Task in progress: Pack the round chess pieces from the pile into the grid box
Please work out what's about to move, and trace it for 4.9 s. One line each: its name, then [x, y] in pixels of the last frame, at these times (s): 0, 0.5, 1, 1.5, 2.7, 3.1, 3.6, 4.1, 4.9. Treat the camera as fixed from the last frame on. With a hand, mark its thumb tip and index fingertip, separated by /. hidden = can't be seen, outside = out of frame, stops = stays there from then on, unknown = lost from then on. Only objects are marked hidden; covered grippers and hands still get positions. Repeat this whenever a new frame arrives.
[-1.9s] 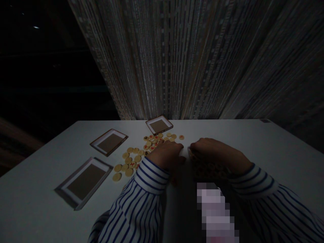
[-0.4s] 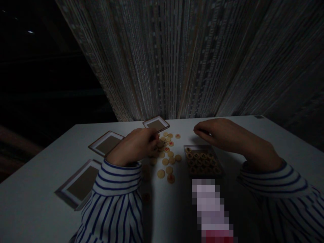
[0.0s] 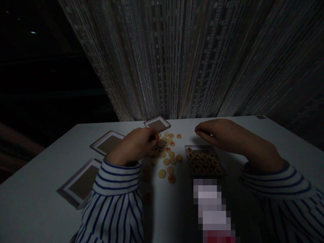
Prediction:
round wooden chess piece with red character: hidden hidden hidden hidden [164, 135] [164, 135] [164, 131] [164, 128] [168, 136]
left hand: [157, 141]/[156, 143] [157, 137]/[158, 137] [144, 136]/[146, 131] [145, 138]/[145, 135] [154, 138]/[156, 135] [158, 139]/[159, 133] [165, 132]/[163, 131] [166, 129]/[167, 127] [155, 135]/[157, 130]
right hand: [199, 132]/[198, 136] [197, 132]/[195, 135] [182, 135]/[179, 135] [168, 143]/[165, 143] [167, 142]/[164, 141] [166, 137]/[163, 136] [165, 130]/[163, 131] [165, 127]/[163, 126] [169, 138]/[166, 134]

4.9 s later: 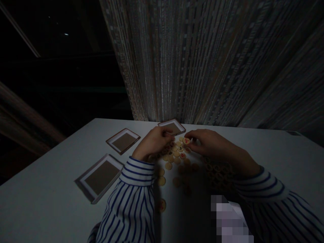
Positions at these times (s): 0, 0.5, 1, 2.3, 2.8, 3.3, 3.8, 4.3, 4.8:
round wooden chess piece with red character: [187, 142] [189, 152] [190, 155] hidden hidden hidden hidden hidden hidden
round wooden chess piece with black character: hidden hidden hidden hidden hidden hidden hidden [183, 141] [193, 140]
left hand: [173, 139]/[174, 134] [156, 143]/[156, 145] [162, 147]/[159, 147] [160, 144]/[159, 143] [162, 142]/[163, 137] [165, 140]/[166, 138] [166, 141]/[166, 138] [169, 139]/[169, 134] [179, 135]/[181, 130]
right hand: [188, 145]/[184, 140] [192, 154]/[192, 155] [193, 154]/[192, 156] [175, 162]/[175, 162] [186, 148]/[183, 148] [184, 150]/[181, 151] [184, 150]/[181, 151] [185, 145]/[181, 141] [195, 145]/[190, 138]

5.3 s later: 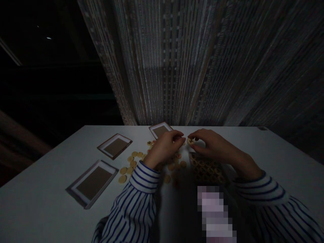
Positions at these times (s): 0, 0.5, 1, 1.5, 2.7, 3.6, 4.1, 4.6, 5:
round wooden chess piece with black character: [191, 141] [194, 141] [193, 143] [193, 143] [193, 143] [194, 144] [196, 146] [201, 152] [201, 154]
left hand: [184, 139]/[184, 136] [193, 143]/[191, 141] [192, 142]/[193, 143] [193, 142]/[198, 141] [191, 142]/[190, 139] [191, 143]/[189, 140] [188, 143]/[187, 140] [188, 144]/[187, 143] [191, 147]/[189, 146]
right hand: [192, 146]/[187, 139] [195, 145]/[191, 138] [196, 147]/[192, 141] [195, 147]/[191, 141] [195, 147]/[192, 142] [195, 149]/[191, 143] [198, 149]/[195, 145] [204, 154]/[202, 154] [203, 155]/[204, 155]

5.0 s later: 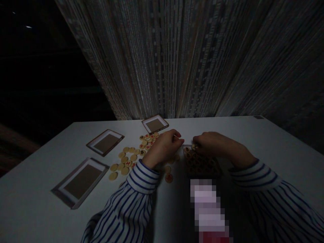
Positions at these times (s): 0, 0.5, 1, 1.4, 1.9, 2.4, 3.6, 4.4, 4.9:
left hand: [183, 140]/[181, 138] [184, 142]/[182, 142] [185, 143]/[181, 144] [186, 144]/[181, 146] stops

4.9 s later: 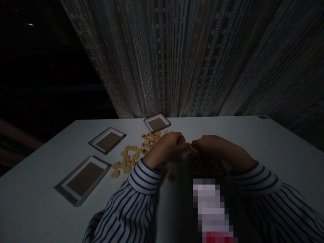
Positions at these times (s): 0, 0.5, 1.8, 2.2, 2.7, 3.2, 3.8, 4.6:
left hand: [188, 144]/[184, 147] [189, 145]/[183, 147] [189, 145]/[183, 148] [188, 145]/[183, 147] [177, 136]/[177, 142] [154, 119]/[153, 126] [149, 119]/[149, 120] [145, 122]/[147, 124]
right hand: [199, 147]/[196, 149] [200, 148]/[196, 149] [200, 147]/[195, 148] [199, 145]/[197, 147] [200, 136]/[201, 139] [197, 127]/[199, 127] [199, 127]/[193, 123] [183, 127]/[178, 126]

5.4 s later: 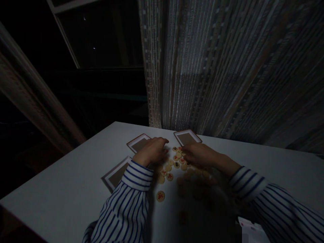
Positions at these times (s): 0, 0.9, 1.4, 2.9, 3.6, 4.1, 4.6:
round wooden chess piece: hidden [177, 155] [176, 144] [179, 144] [184, 150] hidden hidden
left hand: [166, 150]/[168, 143] [164, 148]/[166, 140] [168, 145]/[169, 138] [170, 146]/[170, 145] [170, 150]/[168, 153] stops
right hand: [186, 156]/[183, 155] [180, 158]/[176, 157] [176, 146]/[173, 146] [179, 141]/[177, 141] [184, 153]/[182, 152] [182, 154]/[183, 155] [182, 155]/[184, 155]

